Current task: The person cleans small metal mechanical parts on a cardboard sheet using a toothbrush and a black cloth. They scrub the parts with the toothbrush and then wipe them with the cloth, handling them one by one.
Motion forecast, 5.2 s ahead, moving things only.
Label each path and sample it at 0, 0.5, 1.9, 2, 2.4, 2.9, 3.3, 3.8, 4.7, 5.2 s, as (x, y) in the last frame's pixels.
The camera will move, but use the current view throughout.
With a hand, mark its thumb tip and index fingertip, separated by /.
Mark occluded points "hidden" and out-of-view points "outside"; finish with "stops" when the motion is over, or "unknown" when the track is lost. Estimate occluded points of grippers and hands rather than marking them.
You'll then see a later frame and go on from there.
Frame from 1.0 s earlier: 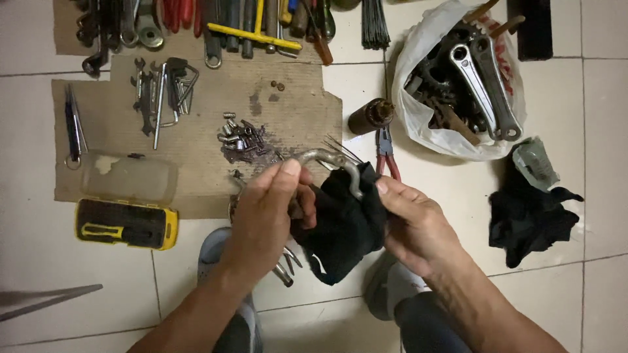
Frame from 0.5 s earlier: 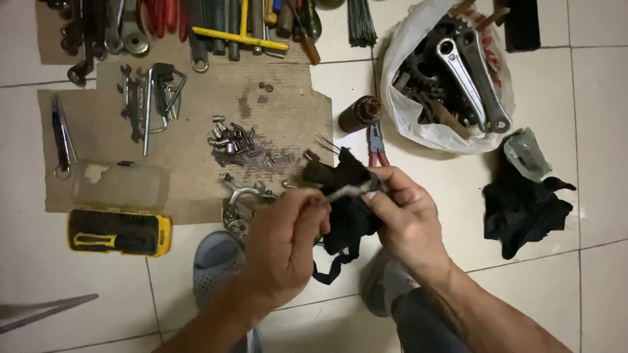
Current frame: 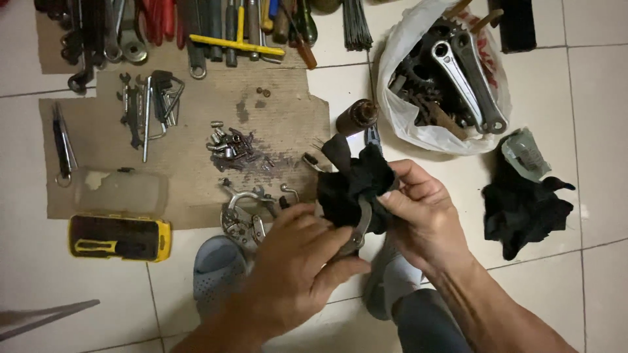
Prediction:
curved silver brake caliper arm: (360, 228) (352, 224) (353, 215) (351, 209) (356, 218) (337, 187) (304, 184) (321, 199) (337, 211) (329, 206)
black wiping cloth: (351, 191) (351, 200) (365, 217) (365, 213) (349, 197) (361, 207) (355, 201) (353, 199) (365, 197) (357, 236)
left hand: (368, 268)/(351, 237) (353, 251)/(340, 253) (354, 244)/(348, 234) (355, 240)/(347, 220) (354, 232)/(349, 233) (350, 216)/(316, 226) (294, 175)/(310, 165) (325, 200)/(330, 195) (317, 199)/(328, 195) (311, 195)/(326, 191)
right hand: (379, 194)/(380, 174) (372, 181)/(369, 179) (381, 179)/(381, 194) (388, 174)/(382, 180) (365, 186)/(367, 185) (386, 177)/(383, 181) (399, 182)/(394, 162) (355, 190)/(366, 169) (386, 170)/(388, 175) (364, 212)/(362, 211)

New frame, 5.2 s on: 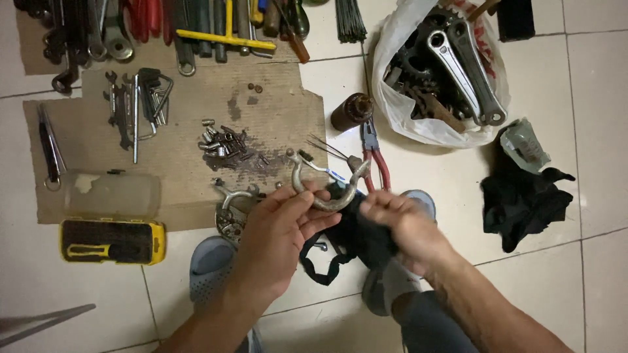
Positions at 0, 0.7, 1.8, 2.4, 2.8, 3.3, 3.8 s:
curved silver brake caliper arm: (326, 205) (330, 199) (336, 192) (330, 209) (317, 216) (302, 203) (310, 234)
black wiping cloth: (355, 235) (336, 241) (340, 243) (340, 243) (340, 243) (347, 223) (360, 216)
left hand: (306, 195)/(322, 190) (302, 194)/(317, 188) (322, 203)/(328, 194) (317, 195)/(326, 170) (301, 189)/(323, 203) (301, 199)/(320, 180) (325, 205)/(332, 203)
right hand: (362, 210)/(360, 209) (340, 241)/(336, 234) (381, 195)/(370, 170) (384, 196)/(378, 192) (364, 213)/(357, 210) (367, 228)/(357, 213) (355, 206)/(351, 188)

